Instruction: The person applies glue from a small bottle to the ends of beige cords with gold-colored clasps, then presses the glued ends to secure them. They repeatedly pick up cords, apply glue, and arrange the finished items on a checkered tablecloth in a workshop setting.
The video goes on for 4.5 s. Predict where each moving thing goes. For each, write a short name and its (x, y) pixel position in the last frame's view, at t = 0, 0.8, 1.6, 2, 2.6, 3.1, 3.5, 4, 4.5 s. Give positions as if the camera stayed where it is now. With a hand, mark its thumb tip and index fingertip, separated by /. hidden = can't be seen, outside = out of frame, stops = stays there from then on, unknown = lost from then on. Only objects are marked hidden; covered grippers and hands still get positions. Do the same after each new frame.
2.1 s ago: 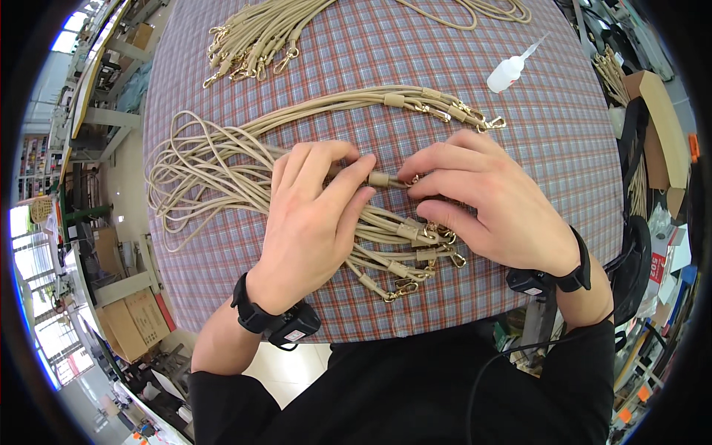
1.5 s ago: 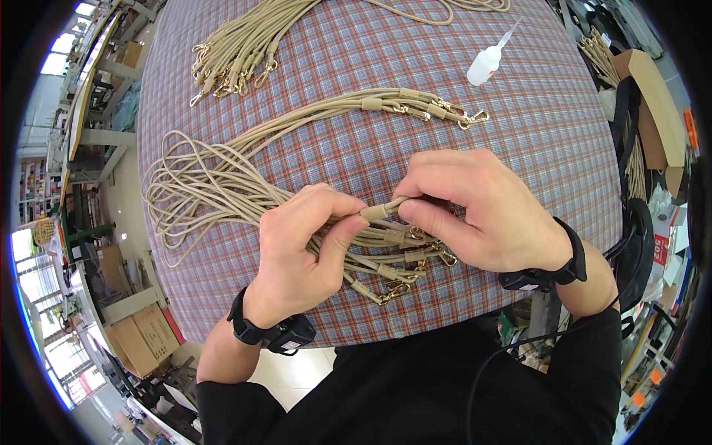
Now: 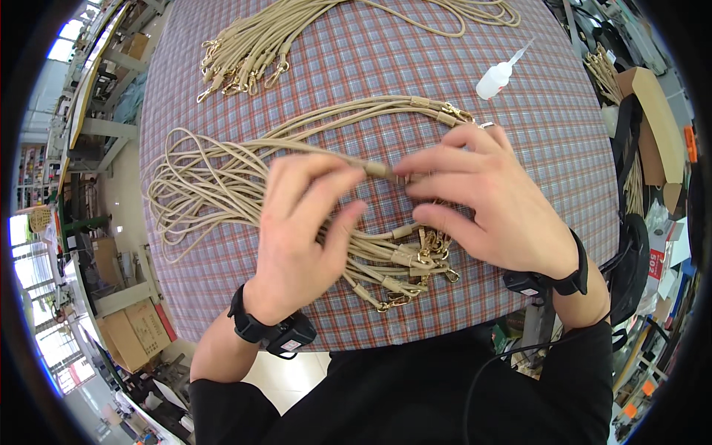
beige cord with gold clasp: hidden hidden hidden hidden (357, 168) (357, 168) (357, 168) (357, 168) (365, 182)
beige cord with gold clasp: (374, 168) (386, 225) hidden hidden hidden hidden hidden hidden hidden
beige cord with gold clasp: (406, 105) (388, 162) (430, 197) (439, 196) (428, 221) (402, 226) (390, 232) (393, 231) (380, 220)
beige cord with gold clasp: hidden (388, 146) (362, 205) (372, 217) (382, 220) hidden hidden hidden hidden
left hand: (358, 209)/(359, 187) (358, 215)/(364, 181) (349, 211)/(345, 216) (349, 216)/(347, 226) (364, 200)/(356, 173) (376, 229)/(386, 218) (370, 237)/(376, 224) (372, 242)/(380, 229) (346, 192)/(357, 169)
right hand: (427, 214)/(422, 197) (442, 190)/(422, 164) (448, 207)/(451, 187) (470, 194)/(469, 188) (461, 218)/(480, 215) (435, 225)/(433, 207) (422, 230)/(435, 219) (422, 231)/(431, 224) (424, 209)/(428, 189)

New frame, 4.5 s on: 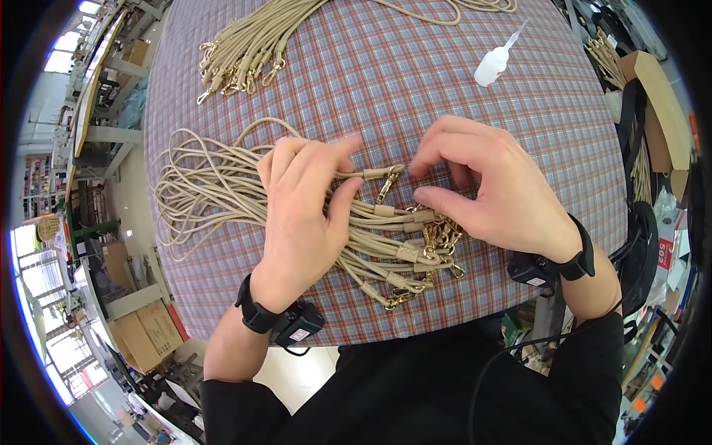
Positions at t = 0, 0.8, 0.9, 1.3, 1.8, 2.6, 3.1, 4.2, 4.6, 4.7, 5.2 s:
small white glue bottle: (492, 65) (492, 65) (492, 65) (492, 65) (492, 65) (492, 65) (490, 64) (562, 24) (563, 19) (565, 27) (592, 69)
beige cord with gold clasp: (365, 174) (384, 206) (383, 206) (385, 207) (384, 194) (404, 131) (387, 115) (407, 131) (391, 115) (393, 117) (384, 130)
left hand: (347, 184)/(356, 161) (363, 198)/(368, 196) (362, 201)/(368, 198) (362, 205)/(371, 202) (364, 193)/(372, 187) (383, 139)/(388, 123) (379, 120)/(380, 111) (390, 140)/(393, 129) (383, 128)/(394, 108) (383, 128)/(396, 107) (375, 145)/(387, 123)
right hand: (425, 199)/(428, 178) (424, 205)/(406, 197) (424, 203)/(408, 196) (421, 200)/(413, 206) (417, 183)/(402, 193) (446, 167)/(418, 142) (474, 89)/(484, 57) (542, 56)/(539, 29) (558, 36)/(540, 19) (561, 38)/(540, 19) (580, 48)/(557, 56)

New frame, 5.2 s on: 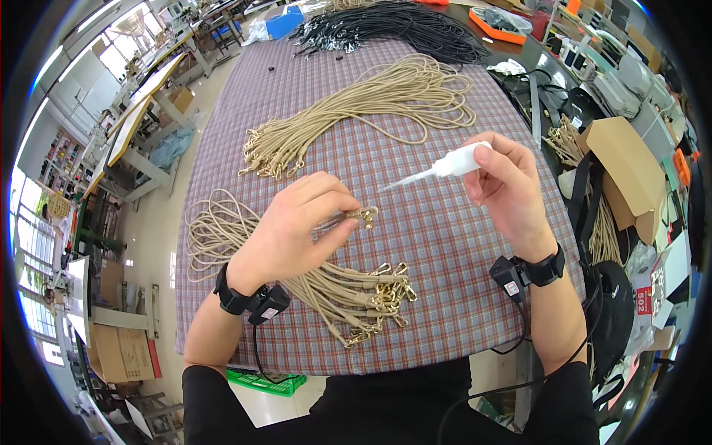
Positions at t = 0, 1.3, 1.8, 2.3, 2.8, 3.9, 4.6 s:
small white glue bottle: (461, 161) (457, 158) (459, 157) (453, 156) (452, 159) (439, 182) (436, 188)
beige cord with gold clasp: (352, 215) (367, 237) (373, 233) (361, 232) (344, 226) (339, 210) (348, 217)
left hand: (347, 224)/(353, 210) (367, 246)/(370, 236) (370, 239)/(370, 231) (364, 241)/(364, 228) (340, 234)/(340, 224) (336, 226)/(343, 207) (343, 232)/(355, 214)
right hand: (478, 147)/(465, 158) (476, 149)/(459, 150) (477, 147)/(459, 147) (471, 149)/(456, 144) (469, 149)/(453, 150) (457, 171)/(442, 172) (448, 180)/(443, 174)

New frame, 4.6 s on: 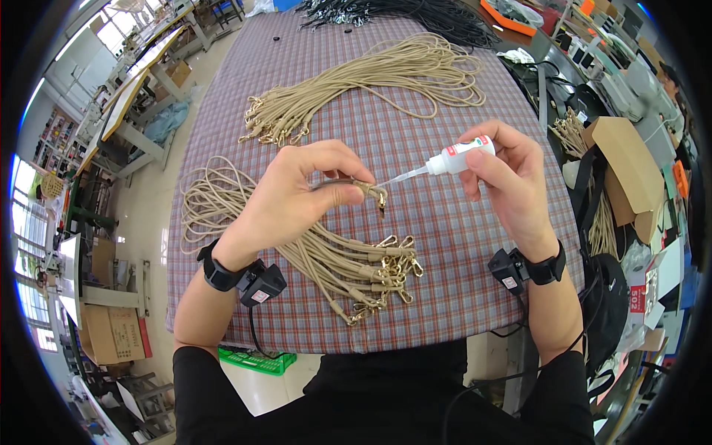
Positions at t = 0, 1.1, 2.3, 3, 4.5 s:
small white glue bottle: (458, 157) (460, 166) (469, 144) (458, 148) (452, 156)
left hand: (352, 201)/(367, 183) (358, 217)/(377, 201) (352, 195)/(364, 179) (358, 190)/(366, 176) (363, 200)/(374, 182)
right hand: (467, 152)/(460, 147) (464, 159)/(458, 153) (485, 128)/(470, 144) (468, 136)/(462, 148) (455, 144)/(452, 160)

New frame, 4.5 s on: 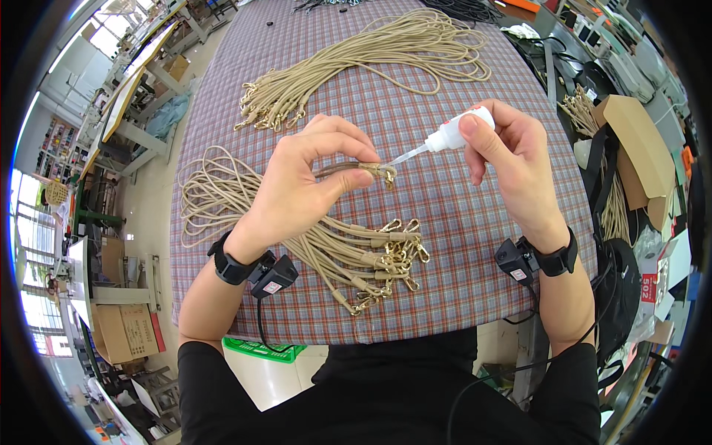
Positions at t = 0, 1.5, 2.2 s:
small white glue bottle: (456, 132) (496, 95) (485, 101)
left hand: (363, 183)/(373, 163) (354, 227)/(357, 207) (383, 248)/(386, 230)
right hand: (459, 119)/(457, 136) (517, 80)/(503, 105) (505, 85)/(495, 114)

